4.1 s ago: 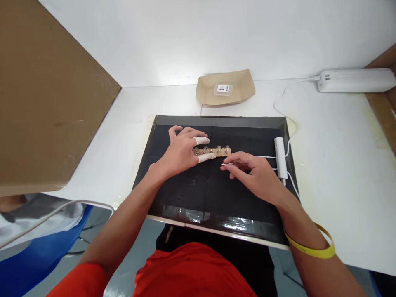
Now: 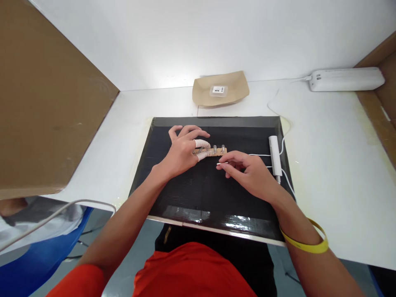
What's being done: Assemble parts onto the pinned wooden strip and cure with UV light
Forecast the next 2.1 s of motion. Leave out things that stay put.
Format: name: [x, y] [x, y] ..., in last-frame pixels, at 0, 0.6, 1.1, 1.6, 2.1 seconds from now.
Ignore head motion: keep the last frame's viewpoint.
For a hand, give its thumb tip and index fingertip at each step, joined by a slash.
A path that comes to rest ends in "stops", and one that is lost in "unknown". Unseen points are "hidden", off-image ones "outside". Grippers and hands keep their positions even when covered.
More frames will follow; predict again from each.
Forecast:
small white stick: [220, 163] [220, 165] [216, 177] [210, 167] [210, 167]
left hand: [208, 149]/[207, 149] [208, 154]/[205, 147] [196, 155]/[192, 149] [193, 134]/[194, 135] [167, 119]/[179, 124]
right hand: [220, 164]/[218, 164] [220, 164]/[219, 164] [218, 178]/[212, 175] [194, 151]/[198, 139] [217, 150]/[215, 146]

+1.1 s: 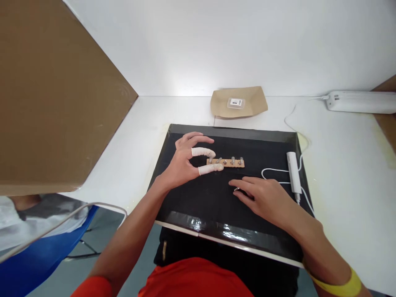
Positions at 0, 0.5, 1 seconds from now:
small white stick: [237, 189] [235, 180] [235, 180]
left hand: [217, 165]/[213, 159] [222, 147]/[221, 147] [192, 129]/[200, 133]
right hand: [236, 190]/[229, 185] [216, 161]/[219, 149] [237, 162]/[235, 157]

